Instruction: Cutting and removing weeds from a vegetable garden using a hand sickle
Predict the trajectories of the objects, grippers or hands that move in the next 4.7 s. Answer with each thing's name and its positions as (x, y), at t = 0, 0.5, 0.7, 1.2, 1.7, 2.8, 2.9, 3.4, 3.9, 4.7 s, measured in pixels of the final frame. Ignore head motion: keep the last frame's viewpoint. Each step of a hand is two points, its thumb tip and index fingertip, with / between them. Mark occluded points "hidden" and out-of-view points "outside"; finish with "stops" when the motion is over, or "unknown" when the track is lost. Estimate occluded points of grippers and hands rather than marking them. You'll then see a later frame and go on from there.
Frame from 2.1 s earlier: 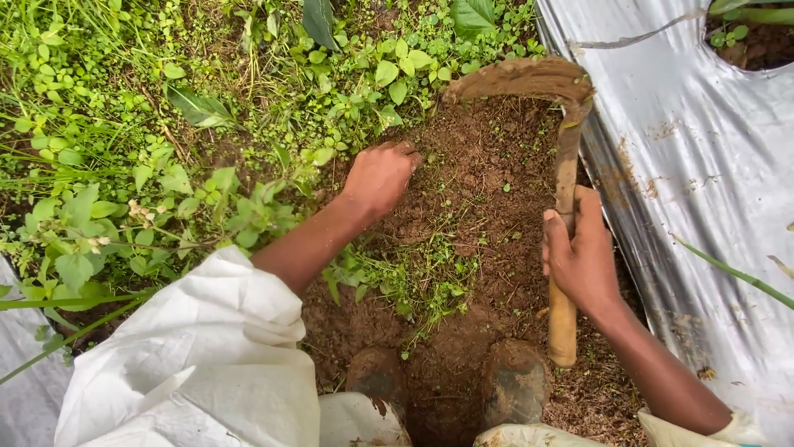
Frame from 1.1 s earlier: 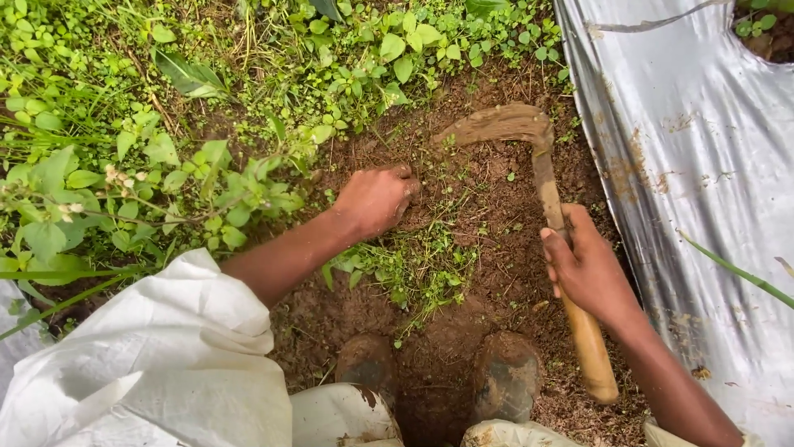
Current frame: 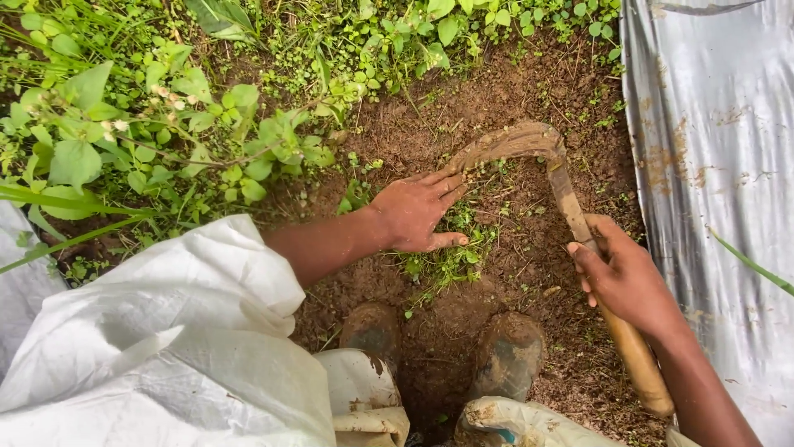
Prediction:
hand sickle with wooden handle: (569, 209) (559, 158) (572, 155) (550, 143) (559, 151) (563, 215) (565, 215) (567, 183) (572, 176) (583, 175)
left hand: (467, 241)/(468, 185) (459, 239)/(459, 192) (455, 236)/(459, 190) (452, 236)/(458, 193) (450, 234)/(462, 186) (458, 237)/(471, 180) (457, 245)/(467, 186) (463, 242)/(463, 184) (458, 234)/(464, 195) (456, 226)/(461, 197)
right hand: (577, 253)/(571, 227) (551, 196)/(552, 172) (565, 192)/(566, 168) (544, 183)/(544, 160) (556, 182)/(556, 176) (567, 256)/(569, 235) (571, 260)/(574, 234) (560, 218)/(563, 213) (568, 214)/(569, 207) (578, 210)/(579, 208)

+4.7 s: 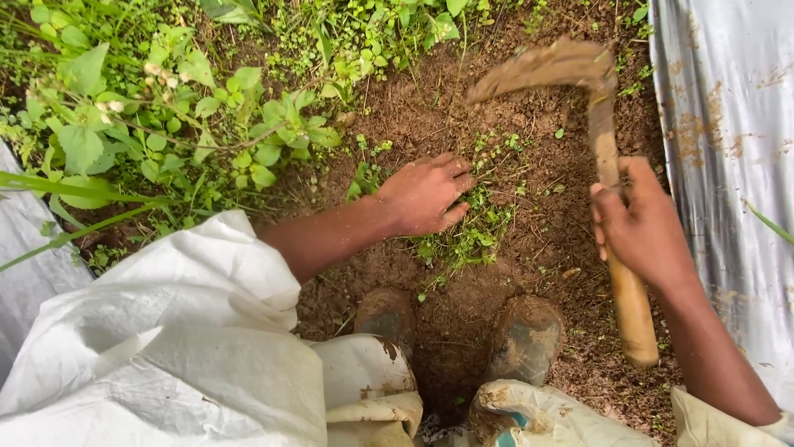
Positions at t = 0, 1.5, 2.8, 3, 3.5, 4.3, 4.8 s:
hand sickle with wooden handle: (604, 149) (588, 209) (672, 171) (672, 169) (672, 172) (657, 170) (659, 163)
left hand: (468, 208)/(474, 178) (476, 227)/(493, 165) (506, 204)/(511, 161) (504, 205)/(499, 168) (491, 253)/(491, 228) (420, 166)/(416, 125) (271, 136)/(257, 89)
right hand: (599, 187)/(599, 185) (594, 256)/(597, 229) (664, 219)/(665, 195) (665, 219)/(670, 193) (664, 218)/(672, 190) (645, 222)/(653, 192) (647, 214)/(659, 190)

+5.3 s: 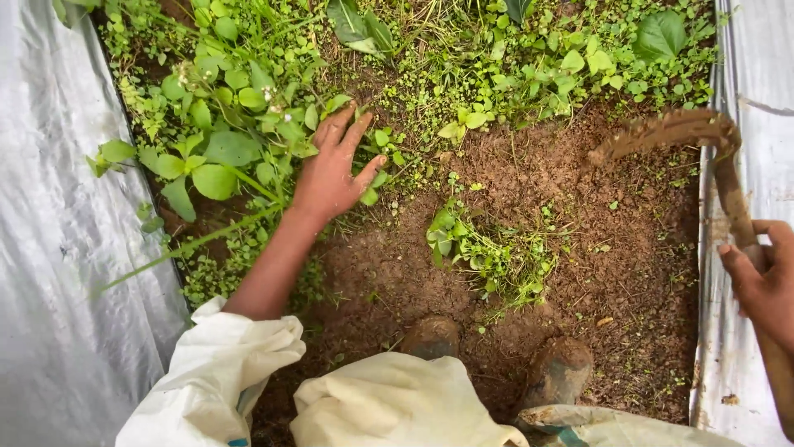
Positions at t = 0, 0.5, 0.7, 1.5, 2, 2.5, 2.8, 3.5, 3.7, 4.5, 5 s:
hand sickle with wooden handle: (736, 209) outside outside (767, 125) (728, 88) (716, 93) (740, 109) (660, 138) (724, 113) (631, 161) (670, 148)
left hand: (384, 158)/(367, 114) (455, 159)/(452, 122) (503, 201)/(500, 171) (538, 122)/(539, 70) (519, 116)/(500, 116) (515, 119)/(503, 126) (519, 121)/(508, 122) (532, 132)/(515, 149) (525, 138)/(502, 148) (514, 136)/(494, 112) (490, 152)/(476, 137)
right hand: (722, 248)/(742, 237) (787, 209)/outside (781, 195)/outside (752, 168)/(745, 150) (703, 135)/(704, 113) (704, 139)/(705, 118) (686, 151)/(697, 133) (649, 173)/(647, 170) (687, 155)/(686, 152) (627, 196)/(623, 186) (633, 190)/(637, 174)

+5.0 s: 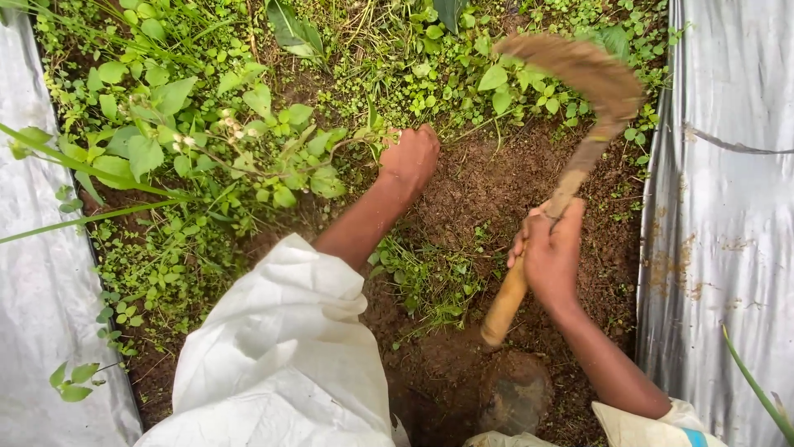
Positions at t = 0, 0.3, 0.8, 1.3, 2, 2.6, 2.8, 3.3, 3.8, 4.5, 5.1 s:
hand sickle with wooden handle: (574, 176) (566, 172) (560, 175) (526, 174) (498, 171) (465, 183) (482, 161) (463, 178) (475, 170) (463, 188) (463, 182)
left hand: (429, 162)/(416, 146) (425, 162)/(416, 151) (416, 185)/(410, 170) (416, 224)/(410, 212) (363, 200)/(349, 156) (323, 190)/(311, 151) stops
right hand: (536, 218)/(540, 200) (539, 212)/(540, 199) (527, 209)/(527, 195) (507, 210)/(506, 196) (495, 210)/(493, 191) (469, 219)/(468, 207) (478, 197)/(479, 187) (469, 212)/(467, 204) (474, 205)/(476, 196) (473, 224)/(473, 216) (467, 213)/(467, 207)

